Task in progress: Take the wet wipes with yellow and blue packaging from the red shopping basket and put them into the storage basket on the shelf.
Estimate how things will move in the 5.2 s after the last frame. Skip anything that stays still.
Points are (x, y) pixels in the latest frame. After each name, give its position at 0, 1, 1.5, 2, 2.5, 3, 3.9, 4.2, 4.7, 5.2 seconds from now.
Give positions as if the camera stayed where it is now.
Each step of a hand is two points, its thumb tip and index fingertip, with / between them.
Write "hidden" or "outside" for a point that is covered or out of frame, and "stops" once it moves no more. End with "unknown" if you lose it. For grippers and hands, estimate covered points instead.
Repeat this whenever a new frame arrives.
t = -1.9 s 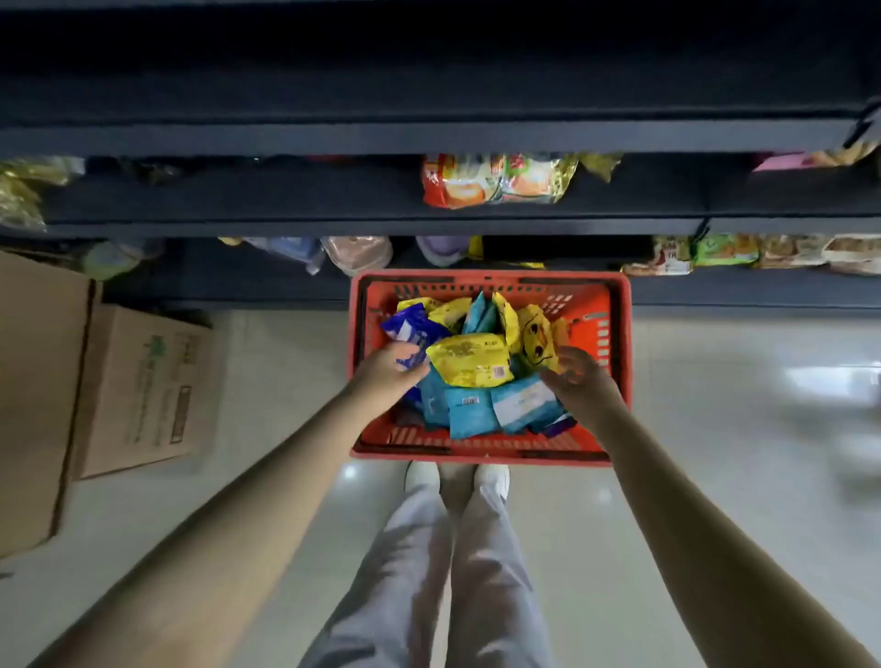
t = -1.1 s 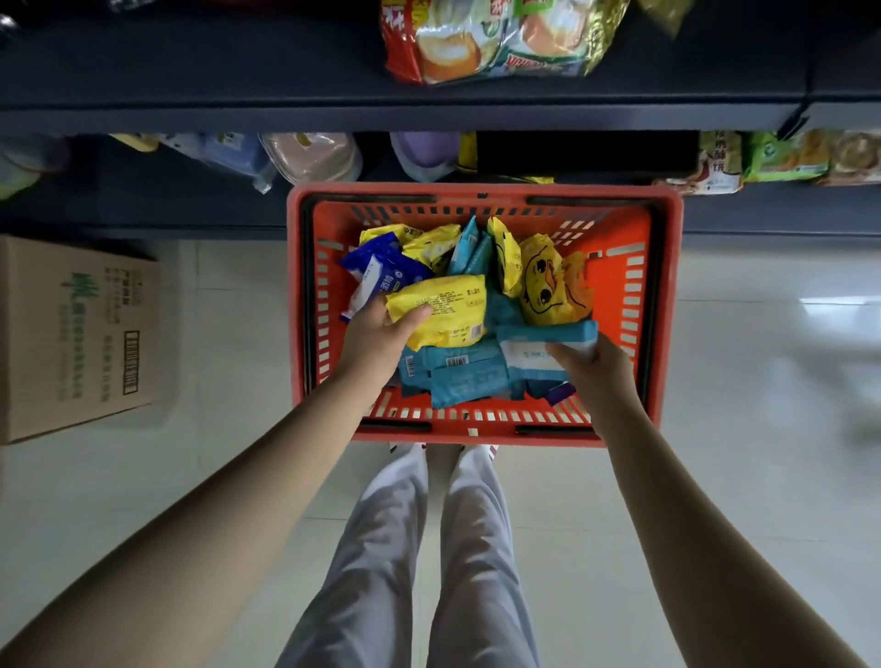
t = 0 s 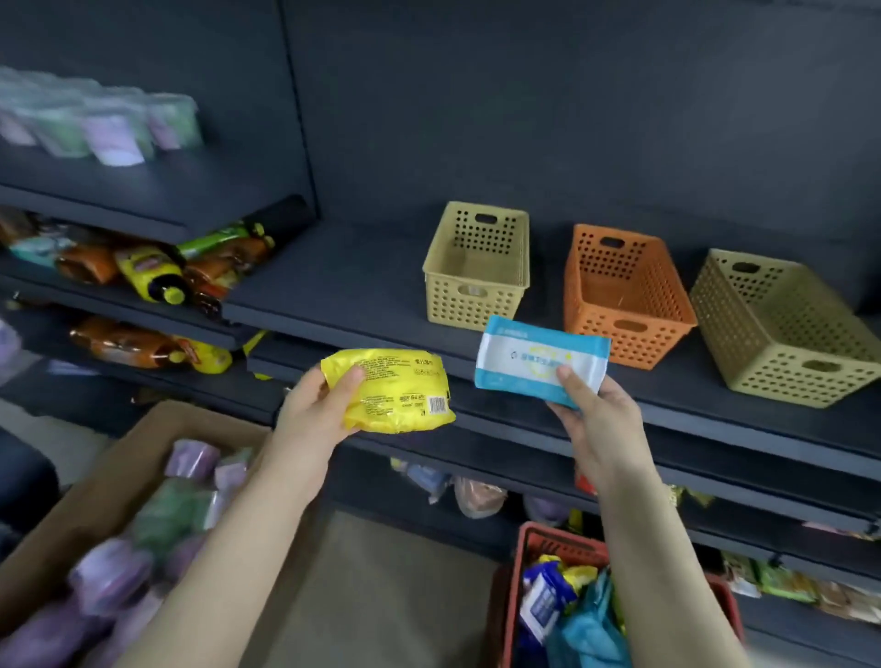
yellow duck wet wipes pack: (390, 390) (510, 215) (507, 215) (481, 205) (470, 216) (465, 213) (478, 241) (478, 255) stops
teal and white wet wipes pack: (541, 362) (603, 270) (598, 281) stops
left hand: (357, 366)/(363, 361) (488, 195)/(491, 198) (481, 190)/(488, 201) (478, 194)/(492, 189) (449, 188)/(450, 197) (435, 184)/(444, 193) (442, 205)/(443, 203) stops
right hand: (565, 368)/(559, 358) (609, 264)/(611, 272) (608, 245)/(614, 262) (503, 194)/(504, 218) (493, 204)/(494, 215) (492, 206)/(492, 210) (497, 224)/(502, 229) (492, 237)/(506, 248) (478, 254)/(496, 241) (472, 260)/(491, 244)

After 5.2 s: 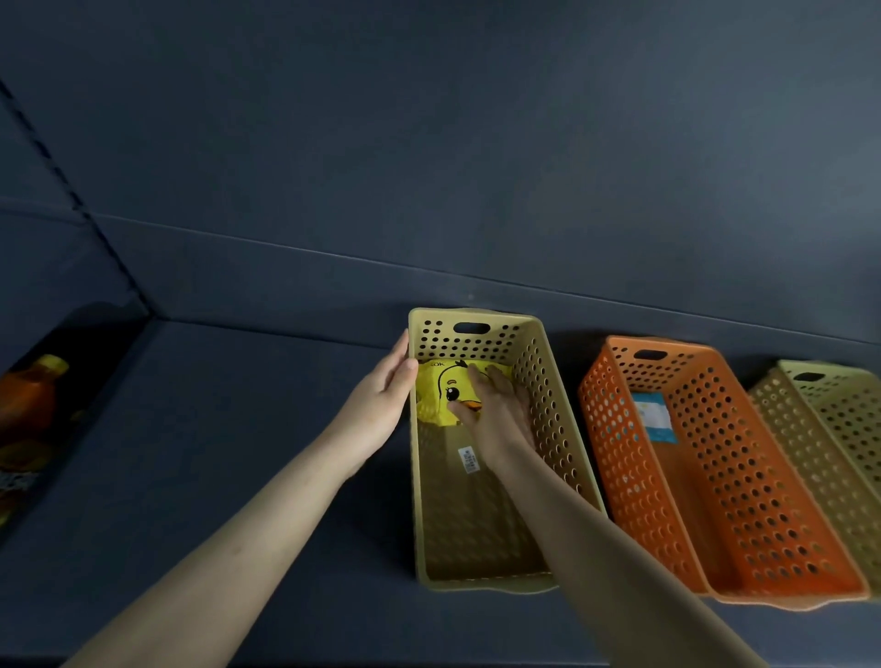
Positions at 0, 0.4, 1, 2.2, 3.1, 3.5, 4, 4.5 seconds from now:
blue and white alcohol wipes pack: hidden hidden outside outside outside outside outside (664, 450)
teal and white wet wipes pack: hidden hidden outside outside outside outside outside (805, 448)
left hand: (417, 354)/(409, 324) (441, 340)/(438, 305) outside outside outside outside outside (619, 424)/(604, 422)
right hand: (453, 399)/(477, 358) (547, 394)/(553, 353) outside outside outside outside outside (821, 427)/(812, 426)

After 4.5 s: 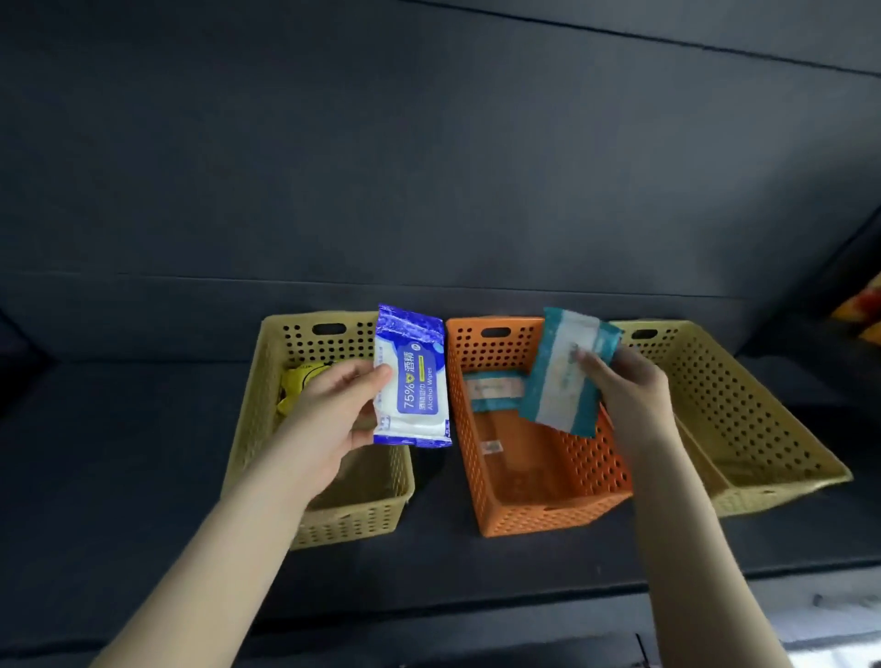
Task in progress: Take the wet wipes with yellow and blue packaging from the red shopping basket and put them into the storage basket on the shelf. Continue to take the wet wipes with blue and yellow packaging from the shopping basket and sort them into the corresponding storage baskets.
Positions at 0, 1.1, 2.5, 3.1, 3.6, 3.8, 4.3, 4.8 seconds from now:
blue and white alcohol wipes pack: (412, 377) (460, 321) (656, 385) (673, 387) stops
teal and white wet wipes pack: (569, 372) (510, 391) stops
left hand: (389, 367)/(388, 371) (436, 314)/(439, 318) (652, 363)/(626, 318) (645, 376)/(648, 358) outside outside outside outside
right hand: (576, 352)/(575, 354) (517, 323)/(509, 325) (658, 376)/(665, 391) (820, 439)/(817, 406) outside outside outside outside

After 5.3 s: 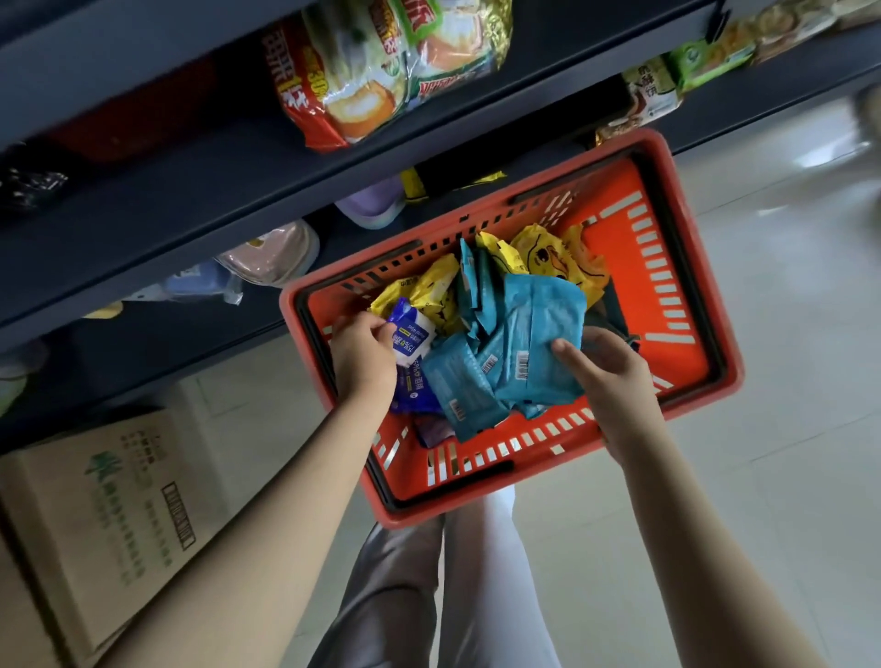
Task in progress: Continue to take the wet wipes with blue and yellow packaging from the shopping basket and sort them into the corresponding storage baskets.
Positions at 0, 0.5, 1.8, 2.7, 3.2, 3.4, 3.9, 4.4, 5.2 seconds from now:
blue and white alcohol wipes pack: (407, 333) (76, 434) hidden hidden hidden hidden hidden hidden hidden
left hand: (387, 318)/(382, 321) outside unknown

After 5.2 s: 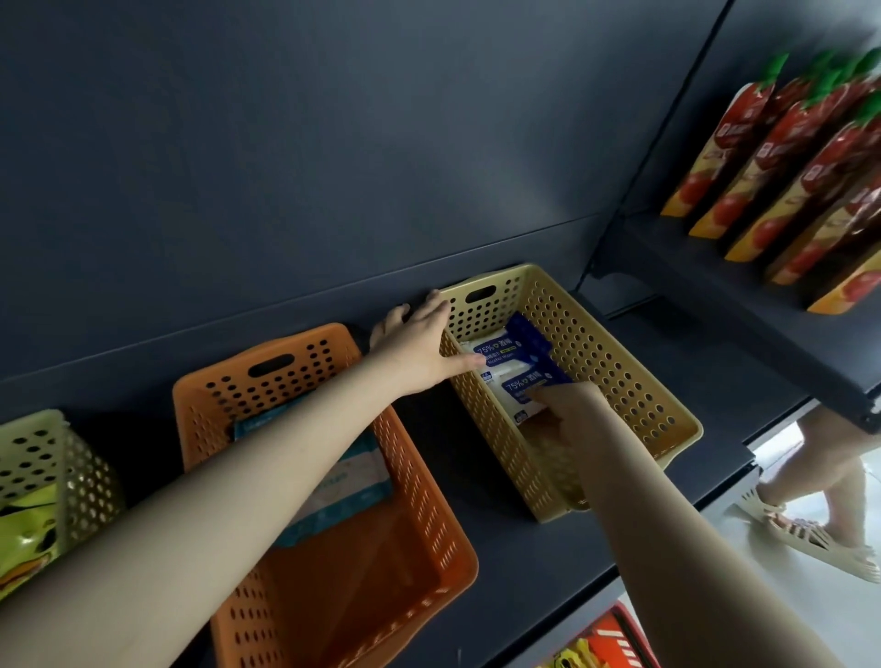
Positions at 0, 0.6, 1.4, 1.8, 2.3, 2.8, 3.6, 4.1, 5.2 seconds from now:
blue and white alcohol wipes pack: (530, 386) (548, 356) stops
left hand: (485, 352)/(449, 295) (387, 492)/(401, 445) outside outside outside outside outside unknown
right hand: (517, 395)/(545, 400) (668, 597)/(665, 552) outside outside outside/(543, 661) outside outside outside outside/(41, 581)

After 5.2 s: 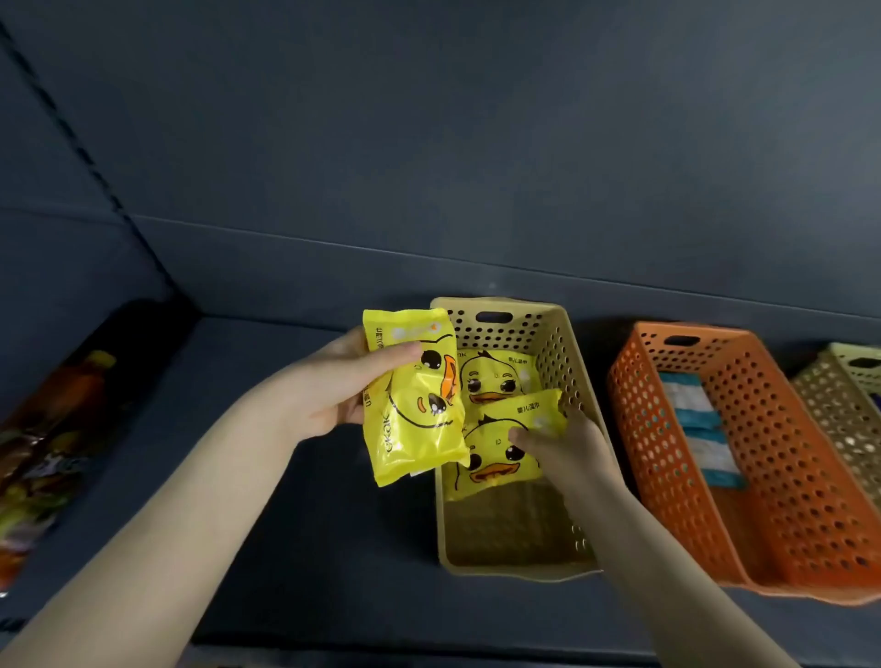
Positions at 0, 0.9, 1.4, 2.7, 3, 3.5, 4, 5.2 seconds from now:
yellow duck wet wipes pack: (413, 394) (407, 375) (516, 416) (512, 518) (503, 522) (501, 525) (500, 523) hidden
left hand: (423, 350)/(424, 338) (413, 344)/(418, 333) (513, 348)/(502, 338) (480, 373)/(471, 323) (475, 374)/(467, 325) (473, 374)/(468, 331) (482, 374)/(470, 333) outside
right hand: (514, 427)/(534, 410) (489, 437)/(494, 396) (574, 387)/(566, 376) (499, 519)/(485, 468) (492, 521)/(478, 469) (461, 501)/(452, 496) (508, 461)/(501, 431) outside

